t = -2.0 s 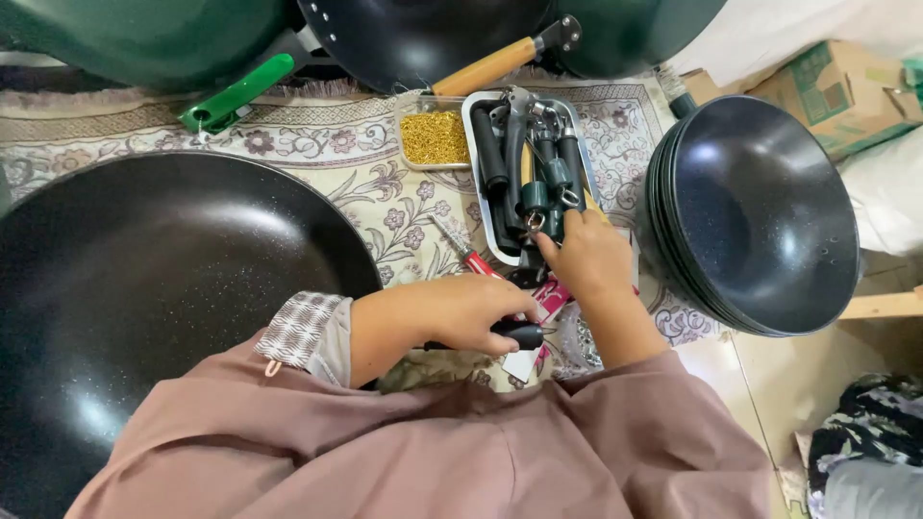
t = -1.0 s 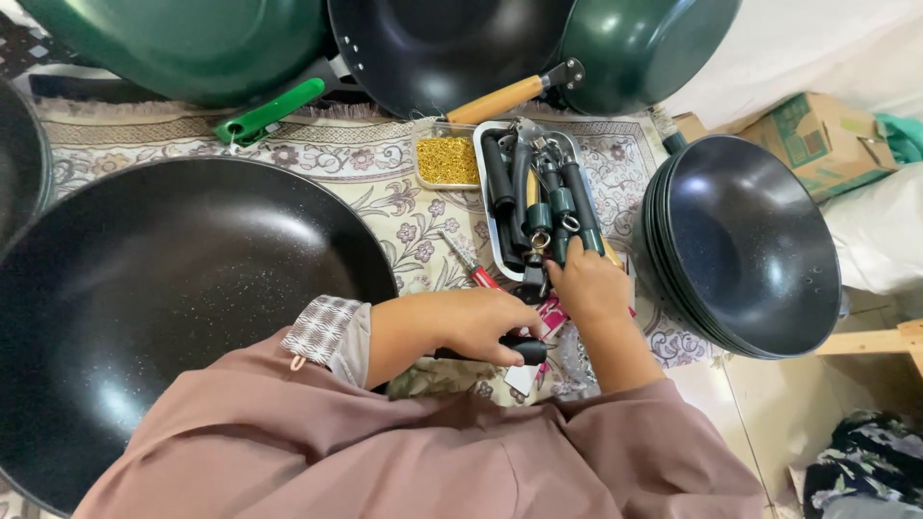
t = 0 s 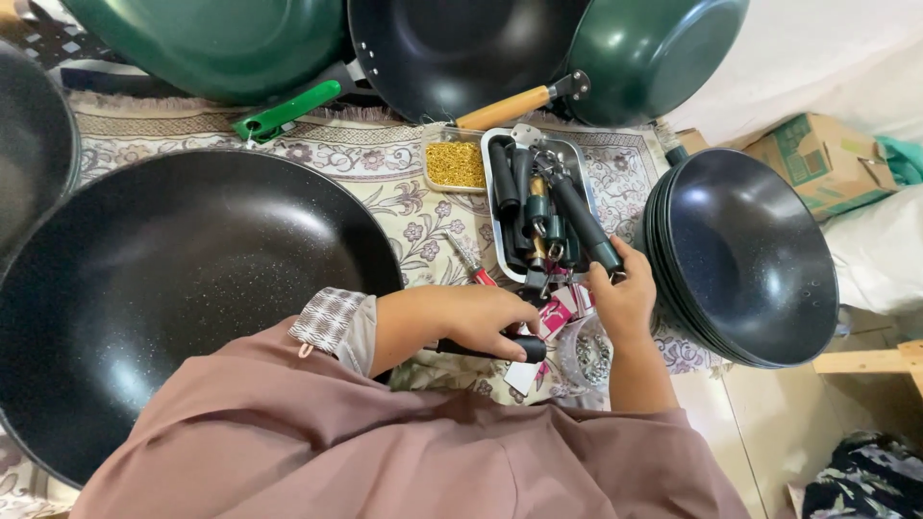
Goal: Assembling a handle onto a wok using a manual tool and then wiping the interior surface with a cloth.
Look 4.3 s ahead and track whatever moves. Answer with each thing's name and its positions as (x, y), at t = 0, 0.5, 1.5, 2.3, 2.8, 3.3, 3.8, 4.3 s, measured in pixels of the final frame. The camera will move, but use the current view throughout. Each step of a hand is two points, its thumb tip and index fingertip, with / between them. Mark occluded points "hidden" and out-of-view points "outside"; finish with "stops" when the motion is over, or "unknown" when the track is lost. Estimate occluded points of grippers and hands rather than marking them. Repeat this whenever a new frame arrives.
black handle grip with metal bracket: (577, 211) (577, 241) (527, 277) (556, 255) (505, 285) (564, 239) (536, 236) (544, 229)
green end cap with ring bolt: (607, 259) (610, 299) (575, 339) (587, 323) (550, 334) (580, 325) (555, 309) (564, 306)
left hand: (518, 358)/(532, 335) (529, 294)/(553, 266) (565, 277)/(561, 282) (590, 288)/(596, 288) (500, 302)/(529, 291) (558, 231)/(551, 166) (560, 260)/(538, 219) (549, 253)/(546, 210)
right hand: (593, 268)/(614, 237) (608, 307)/(624, 278) (593, 338)/(561, 302) (556, 331)/(574, 293) (528, 329)/(548, 296) (590, 314)/(568, 290) (527, 307)/(554, 281) (538, 303)/(560, 275)

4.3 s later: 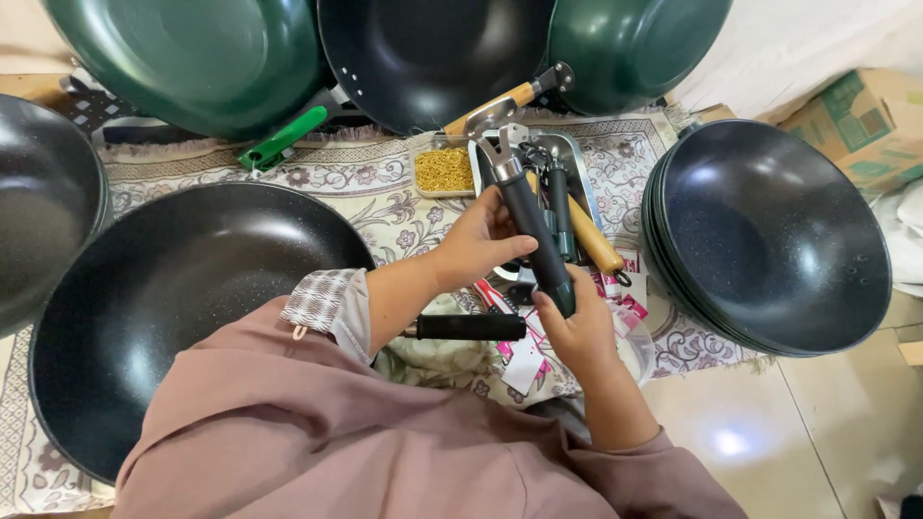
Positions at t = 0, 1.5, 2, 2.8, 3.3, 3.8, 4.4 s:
black handle grip with metal bracket: (528, 221) (537, 240) (507, 272) (500, 273) (508, 287) (500, 294) (500, 301)
green end cap with ring bolt: (561, 297) (575, 302) (558, 327) (570, 317) (569, 326) (567, 338) (574, 335)
left hand: (531, 244)/(526, 201) (565, 265)/(565, 257) (506, 292)/(533, 280) (505, 297)/(530, 268) (515, 309)/(538, 282) (514, 316)/(528, 289) (519, 312)/(514, 292)
right hand: (533, 295)/(557, 266) (558, 303)/(563, 287) (540, 337)/(554, 301) (558, 336)/(567, 295) (578, 331)/(563, 299) (554, 351)/(561, 310) (572, 342)/(546, 332)

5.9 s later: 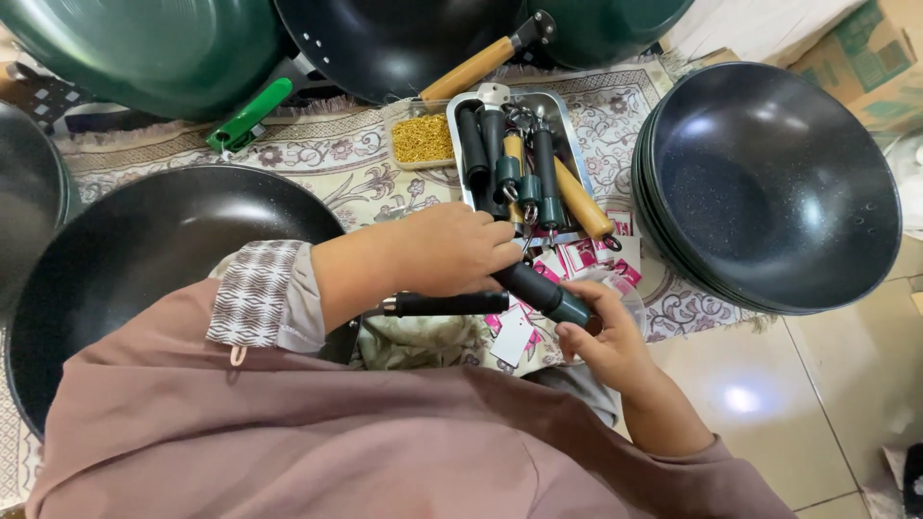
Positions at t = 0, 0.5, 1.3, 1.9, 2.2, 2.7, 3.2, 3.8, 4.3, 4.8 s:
black handle grip with metal bracket: (500, 270) (498, 272) (488, 264) (484, 267) (482, 272) stops
green end cap with ring bolt: (571, 311) (568, 313) (553, 302) (550, 300) (547, 307) (547, 318) (546, 309) (545, 314) (548, 312) (544, 320)
left hand: (492, 287)/(503, 248) (477, 275)/(501, 251) (477, 279)/(481, 249) (472, 281)/(477, 252) (473, 288)/(475, 258) (472, 293)/(479, 263) (474, 288)/(479, 261) (477, 290)/(480, 265) (475, 292)/(478, 265) (460, 292)/(481, 258)
right hand: (563, 328)/(566, 284) (565, 345)/(587, 280) (573, 327)/(575, 298) (575, 341)/(589, 298) (568, 319)/(573, 311) (567, 328)/(564, 326) (562, 349)/(580, 294) (561, 341)/(578, 313) (570, 328)/(570, 322) (564, 338)/(562, 332)

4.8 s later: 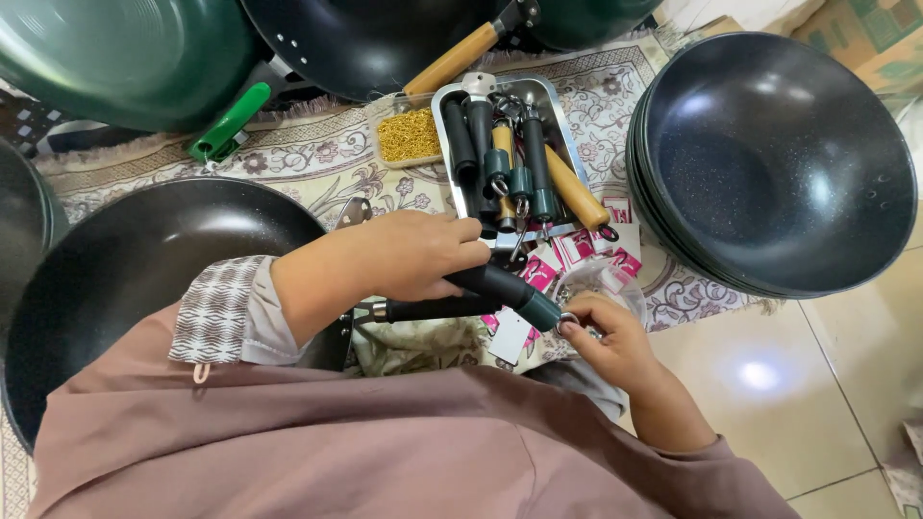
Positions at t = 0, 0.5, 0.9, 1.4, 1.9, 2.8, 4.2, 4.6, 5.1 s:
black handle grip with metal bracket: (473, 272) (477, 287) (482, 278) (492, 282) (495, 278) (475, 282) (470, 269) stops
green end cap with ring bolt: (541, 311) (557, 304) (560, 296) (566, 310) (568, 307) (550, 311) (552, 289) (548, 304) (552, 295)
left hand: (452, 288)/(472, 253) (478, 296)/(490, 267) (457, 289)/(484, 256) (481, 282)/(492, 258) (486, 276)/(484, 263) (463, 291)/(471, 271) (446, 286)/(467, 253) (461, 275)/(465, 256) (457, 292)/(474, 255)
right hand: (561, 328)/(560, 322) (586, 313)/(582, 312) (583, 317)/(583, 285) (596, 307)/(592, 322) (607, 308)/(601, 329) (583, 315)/(577, 320) (585, 299)/(579, 273) (582, 312)/(570, 316) (582, 319)/(579, 307)

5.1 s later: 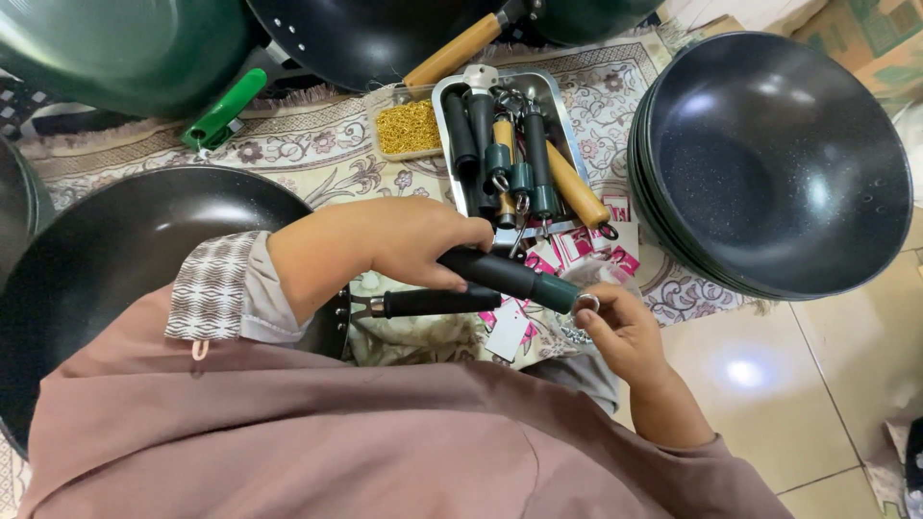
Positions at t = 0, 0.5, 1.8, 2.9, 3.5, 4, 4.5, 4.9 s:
large black speckled wok with black handle: (164, 314) (164, 314) (164, 314) (168, 319) (164, 322) (168, 318) (137, 349) (128, 359)
black handle grip with metal bracket: (479, 265) (475, 252) (562, 170) (528, 151) stops
green end cap with ring bolt: (554, 293) (560, 299) (697, 322) (622, 353) (550, 354) (523, 351) (511, 342) (509, 342)
left hand: (460, 287)/(478, 250) (468, 260)/(472, 235) (524, 194)/(564, 160) (438, 339)/(449, 306) (419, 365)/(432, 336) (415, 363)/(425, 333) (481, 392)/(483, 350) (481, 355)/(484, 338)
right hand: (583, 318)/(580, 305) (588, 316)/(590, 313) (727, 355)/(734, 356) (667, 367)/(665, 364) (607, 365)/(606, 361) (567, 363)/(566, 359) (553, 355)/(553, 351) (548, 353)/(545, 352)

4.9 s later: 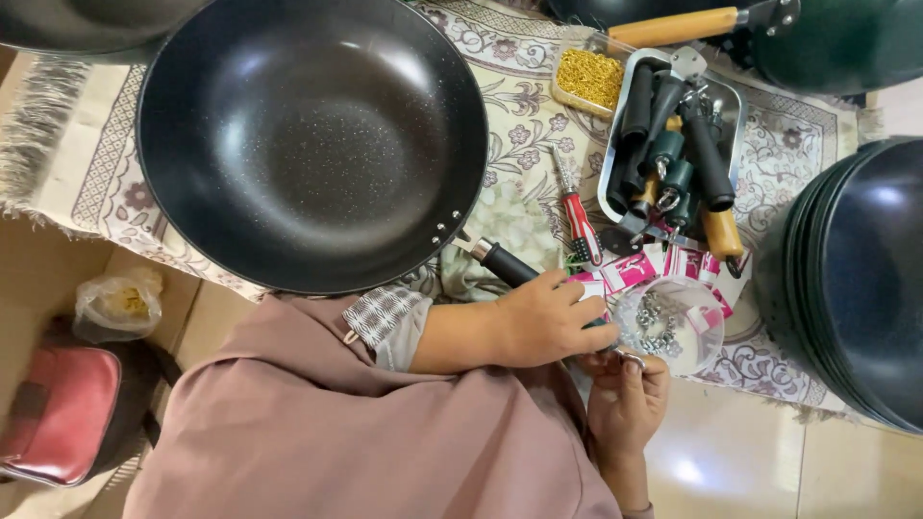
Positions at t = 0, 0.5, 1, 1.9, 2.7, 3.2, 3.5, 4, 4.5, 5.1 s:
large black speckled wok with black handle: (312, 141) (311, 139) (315, 145) (327, 151) (330, 153) (332, 157) (334, 157) (334, 159) stops
green end cap with ring bolt: (600, 334) (596, 346) (587, 353) (581, 360) (580, 363) stops
left hand: (593, 333)/(611, 321) (583, 354)/(595, 317) (580, 364)/(586, 323) (575, 370)/(573, 330) (570, 373)/(572, 333) (573, 372)/(578, 331) (573, 374)/(577, 334) (571, 373)/(579, 333) (574, 375)/(579, 333) (577, 378)/(581, 337)
right hand: (634, 366)/(631, 364) (595, 370)/(647, 373) (604, 375)/(613, 363) (611, 383)/(612, 376) (621, 394)/(613, 373) (601, 405)/(628, 391) (615, 396)/(619, 384) (603, 398)/(617, 384) (587, 400)/(623, 382) (591, 407)/(638, 376)

